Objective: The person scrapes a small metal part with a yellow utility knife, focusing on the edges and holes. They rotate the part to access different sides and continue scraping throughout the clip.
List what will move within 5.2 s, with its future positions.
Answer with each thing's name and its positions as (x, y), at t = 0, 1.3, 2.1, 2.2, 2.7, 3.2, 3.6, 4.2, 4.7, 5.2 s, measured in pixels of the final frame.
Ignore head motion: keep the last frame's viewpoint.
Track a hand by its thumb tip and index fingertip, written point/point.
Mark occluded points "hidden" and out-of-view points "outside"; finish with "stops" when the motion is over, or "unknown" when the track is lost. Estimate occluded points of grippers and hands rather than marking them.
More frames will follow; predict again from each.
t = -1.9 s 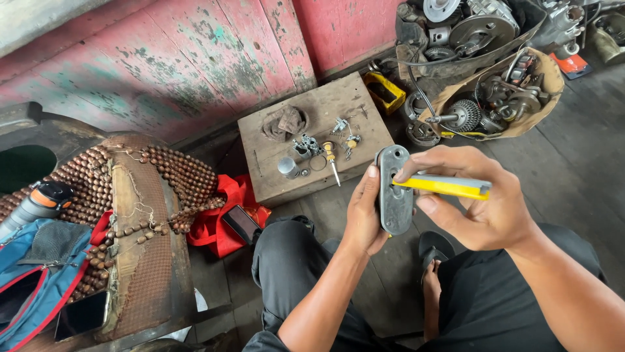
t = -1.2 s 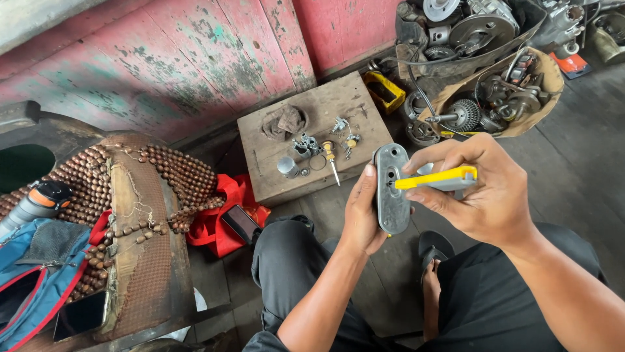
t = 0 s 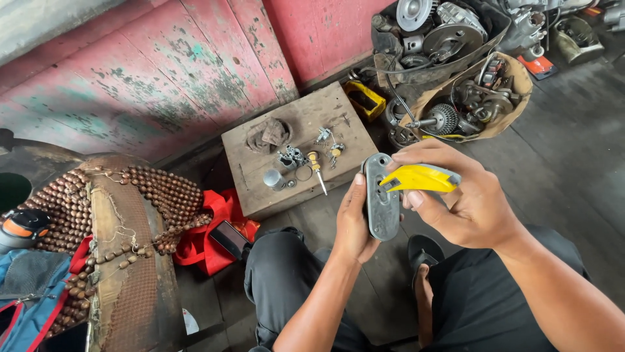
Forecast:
gray oval metal part: (382, 197) (383, 197) (381, 196) (381, 196) (389, 189) (398, 191) (393, 189) (394, 191) (417, 198) (407, 193)
yellow and gray utility knife: (420, 178) (421, 188) (412, 191) (412, 190) (421, 183) (452, 186) (438, 173) (440, 175) (483, 179) (466, 168)
left hand: (359, 176)/(387, 173) (362, 177)/(387, 171) (358, 176)/(383, 171) (360, 176)/(384, 170) (368, 169)/(393, 170) (379, 170)/(402, 171) (373, 168)/(396, 168) (373, 170)/(401, 170) (399, 174)/(421, 169) (388, 169)/(412, 167)
right hand: (410, 193)/(399, 160) (402, 210)/(415, 178) (398, 207)/(405, 172) (399, 208)/(418, 175) (427, 205)/(410, 166) (423, 195)/(449, 175) (425, 186)/(423, 155) (428, 198)/(421, 159) (442, 185)/(457, 166) (451, 182)/(443, 151)

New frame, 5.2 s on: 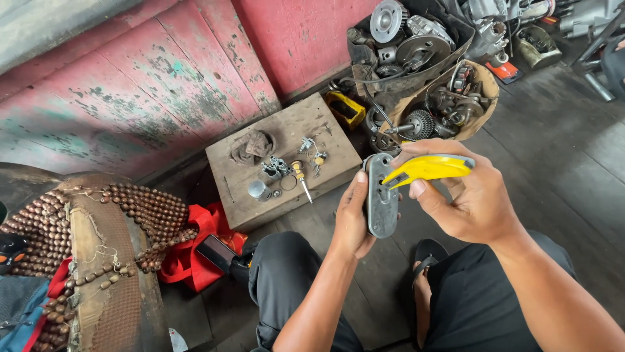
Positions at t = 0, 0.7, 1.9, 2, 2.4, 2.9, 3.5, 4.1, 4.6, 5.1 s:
right hand: (415, 182)/(406, 153) (400, 184)/(404, 154) (412, 182)/(420, 150) (411, 181)/(419, 150) (411, 181)/(417, 150) (411, 181)/(417, 150) (411, 180)/(417, 150) (410, 179)/(415, 151) (409, 177)/(416, 151) (405, 180)/(417, 157)

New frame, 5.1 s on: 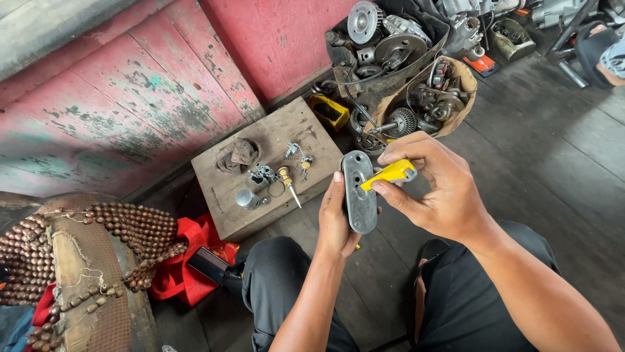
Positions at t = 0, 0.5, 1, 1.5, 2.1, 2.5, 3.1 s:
gray oval metal part: (360, 193) (360, 193) (356, 195) (359, 195) (350, 193) stops
yellow and gray utility knife: (391, 174) (396, 185) (379, 192) (398, 183) (368, 175) (367, 173) (376, 169)
left hand: (337, 174)/(364, 172) (337, 176)/(362, 168) (333, 176)/(360, 171) (336, 176)/(363, 172) (326, 175)/(350, 175) stops
right hand: (378, 185)/(387, 161) (369, 198)/(378, 166) (360, 211)/(364, 186) (373, 186)/(381, 166) (360, 186)/(378, 162) (364, 198)/(357, 154) (357, 189)/(365, 144)

